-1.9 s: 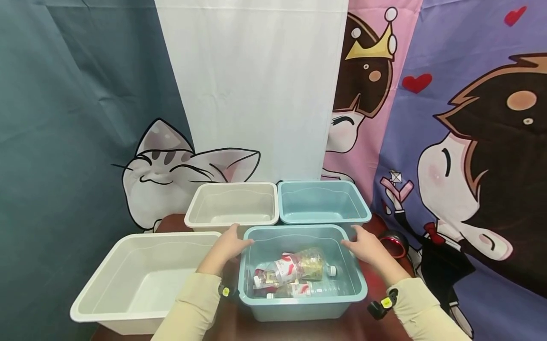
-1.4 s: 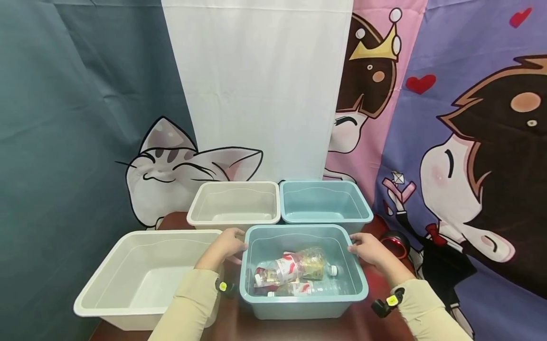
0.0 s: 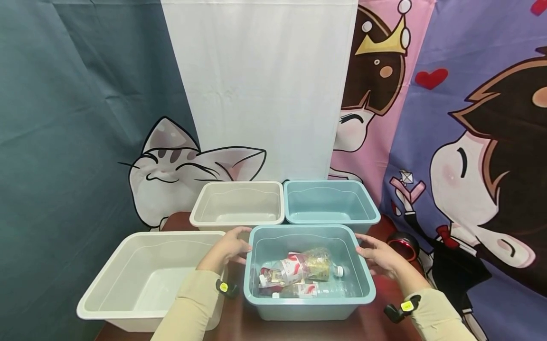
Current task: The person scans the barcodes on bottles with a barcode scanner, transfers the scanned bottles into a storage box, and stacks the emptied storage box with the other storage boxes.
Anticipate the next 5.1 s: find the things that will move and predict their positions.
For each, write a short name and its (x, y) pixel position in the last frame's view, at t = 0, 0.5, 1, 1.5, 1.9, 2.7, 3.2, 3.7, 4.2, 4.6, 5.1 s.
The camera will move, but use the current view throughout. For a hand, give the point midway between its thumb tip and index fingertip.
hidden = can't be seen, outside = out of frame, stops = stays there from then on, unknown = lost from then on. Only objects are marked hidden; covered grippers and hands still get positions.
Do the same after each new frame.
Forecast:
right hand: (355, 244) (352, 234) (335, 223) (322, 228) (314, 235) (303, 250) (301, 256) (301, 264) (305, 268) stops

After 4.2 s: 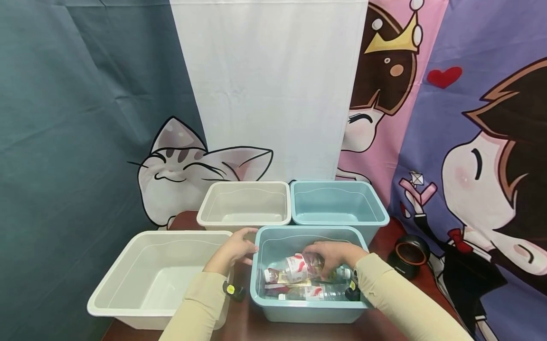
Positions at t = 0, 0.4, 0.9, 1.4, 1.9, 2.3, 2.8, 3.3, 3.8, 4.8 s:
clear plastic water bottle with red and white label: (300, 266) (299, 267) (299, 265) (299, 260) (298, 256) (297, 252) (297, 249) (297, 245) (297, 242) (301, 232)
right hand: (312, 270) (315, 271) (315, 271) (313, 266) (312, 264) (312, 261) (310, 258) (310, 255) (309, 253) (308, 245)

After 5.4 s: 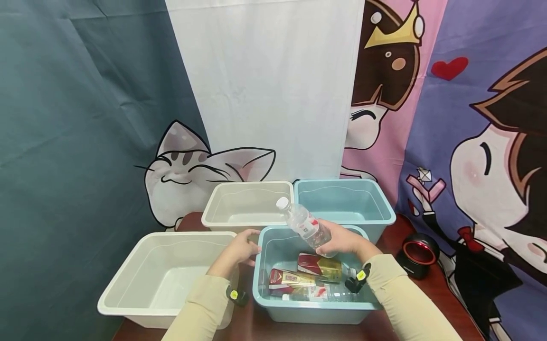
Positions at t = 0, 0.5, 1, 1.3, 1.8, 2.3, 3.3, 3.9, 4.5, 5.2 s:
clear plastic water bottle with red and white label: (307, 226) (309, 224) (309, 224) (309, 224) (308, 223) (308, 224) (299, 217) (298, 219) (302, 217) (303, 219)
left hand: (259, 242) (261, 237) (282, 221) (292, 213) (301, 213) (301, 214) (291, 211) stops

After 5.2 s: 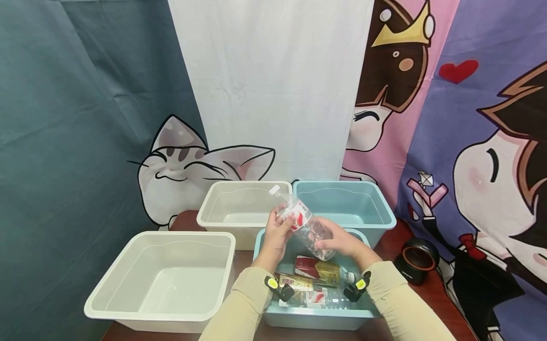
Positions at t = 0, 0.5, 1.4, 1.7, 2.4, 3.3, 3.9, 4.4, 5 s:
clear plastic water bottle with red and white label: (303, 222) (304, 223) (304, 230) (304, 231) (304, 232) (307, 233) (317, 223) (347, 222) (382, 231)
left hand: (290, 212) (289, 212) (292, 217) (292, 217) (295, 217) (295, 217) (284, 214) (269, 220) (258, 226)
right hand: (310, 234) (312, 235) (308, 240) (304, 240) (306, 238) (307, 235) (320, 228) (348, 227) (385, 238)

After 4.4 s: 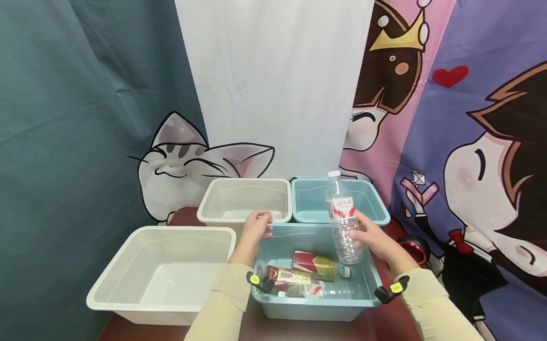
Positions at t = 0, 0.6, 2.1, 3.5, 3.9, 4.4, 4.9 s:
clear plastic water bottle with red and white label: (344, 218) (378, 225) (414, 255) (415, 269) stops
left hand: (270, 215) (259, 222) (258, 238) stops
right hand: (346, 222) (381, 232) (417, 263) (421, 277) (423, 277) (427, 278) (429, 279)

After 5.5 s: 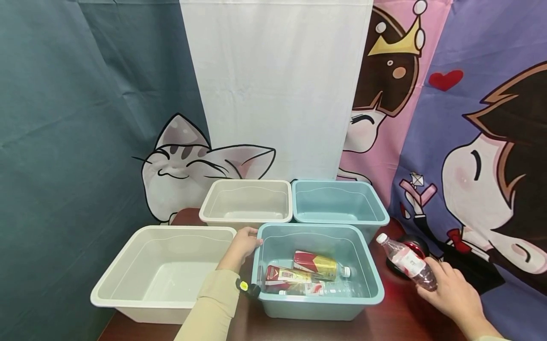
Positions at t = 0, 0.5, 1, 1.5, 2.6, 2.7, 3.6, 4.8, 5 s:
clear plastic water bottle with red and white label: (410, 263) (406, 261) (404, 258) (400, 248) (377, 223) (373, 221) (331, 204) (278, 198) (270, 199)
right hand: (424, 277) (418, 275) (415, 271) (410, 261) (388, 234) (385, 231) (344, 211) (291, 201) (284, 200)

